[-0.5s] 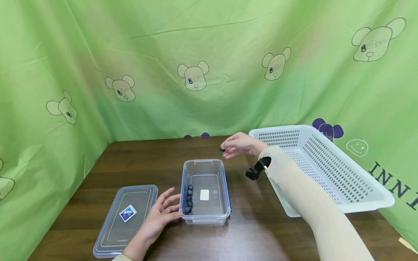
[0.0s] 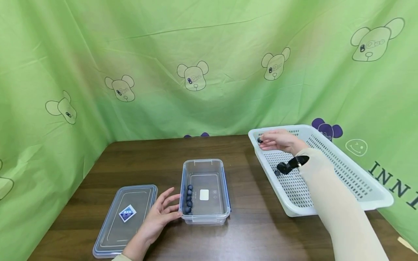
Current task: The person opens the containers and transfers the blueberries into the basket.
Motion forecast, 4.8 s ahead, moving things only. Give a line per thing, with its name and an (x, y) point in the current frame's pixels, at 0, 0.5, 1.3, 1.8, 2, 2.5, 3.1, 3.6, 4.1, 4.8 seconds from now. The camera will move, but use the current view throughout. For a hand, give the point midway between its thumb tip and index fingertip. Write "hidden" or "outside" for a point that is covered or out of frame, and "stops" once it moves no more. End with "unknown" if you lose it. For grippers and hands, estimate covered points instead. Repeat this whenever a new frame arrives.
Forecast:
blueberry: (260, 140) (287, 149) (290, 164) (321, 202) stops
right hand: (272, 139) (297, 148) (301, 165) (297, 161) (294, 154) (265, 140) (225, 163) (204, 181) (201, 186) (201, 186)

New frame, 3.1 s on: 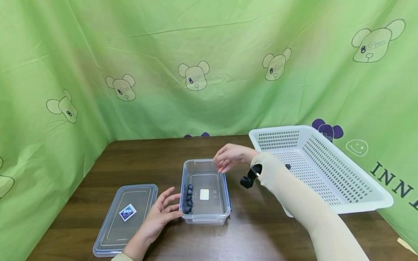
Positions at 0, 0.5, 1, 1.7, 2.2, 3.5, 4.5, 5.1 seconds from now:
blueberry: (190, 187) (190, 187) (190, 187) (190, 187) (193, 174) (261, 140) (291, 164) (289, 170)
right hand: (225, 162) (205, 181) (201, 185) (201, 185) (205, 173) (273, 138) (301, 163) (301, 164)

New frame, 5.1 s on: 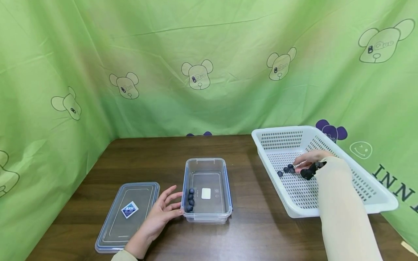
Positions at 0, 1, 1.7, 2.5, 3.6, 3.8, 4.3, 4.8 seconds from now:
blueberry: (191, 191) (191, 191) (191, 191) (191, 192) (195, 177) (201, 171) (218, 157) (243, 144)
right hand: (304, 165) (243, 146) (204, 180) (201, 190) (206, 176) (212, 170) (229, 155) (254, 143)

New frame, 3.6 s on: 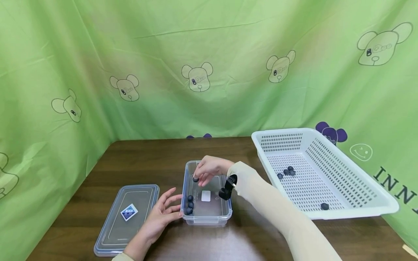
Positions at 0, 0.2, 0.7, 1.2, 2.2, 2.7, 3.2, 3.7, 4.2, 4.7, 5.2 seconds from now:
blueberry: (195, 179) (200, 173) (218, 159) (243, 146) (282, 160) (283, 167) stops
right hand: (206, 178) (212, 172) (229, 157) (254, 145) (292, 159) (293, 163) (284, 149) (248, 148) (211, 179) (200, 195) (202, 198)

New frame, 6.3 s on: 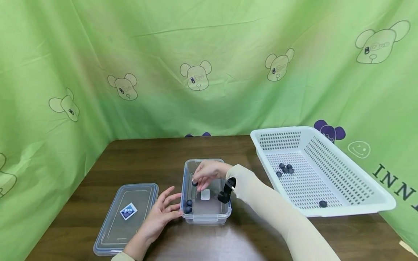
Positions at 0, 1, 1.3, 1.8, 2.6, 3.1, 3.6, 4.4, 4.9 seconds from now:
blueberry: (195, 183) (235, 149) (252, 142) (282, 146) (290, 165) stops
right hand: (205, 183) (245, 147) (263, 140) (293, 146) (301, 164) (300, 162) (290, 145) (222, 165) (203, 190)

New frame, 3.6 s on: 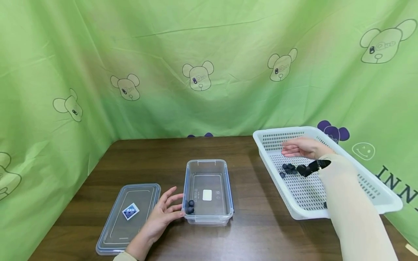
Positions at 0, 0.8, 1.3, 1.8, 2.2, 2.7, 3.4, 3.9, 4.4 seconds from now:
blueberry: (191, 203) (191, 203) (191, 203) (191, 203) (191, 204) (191, 204) (191, 206) (193, 197) (199, 187)
right hand: (293, 146) (225, 165) (205, 191) (202, 200) (201, 201) (202, 203) (202, 203) (204, 196) (210, 186)

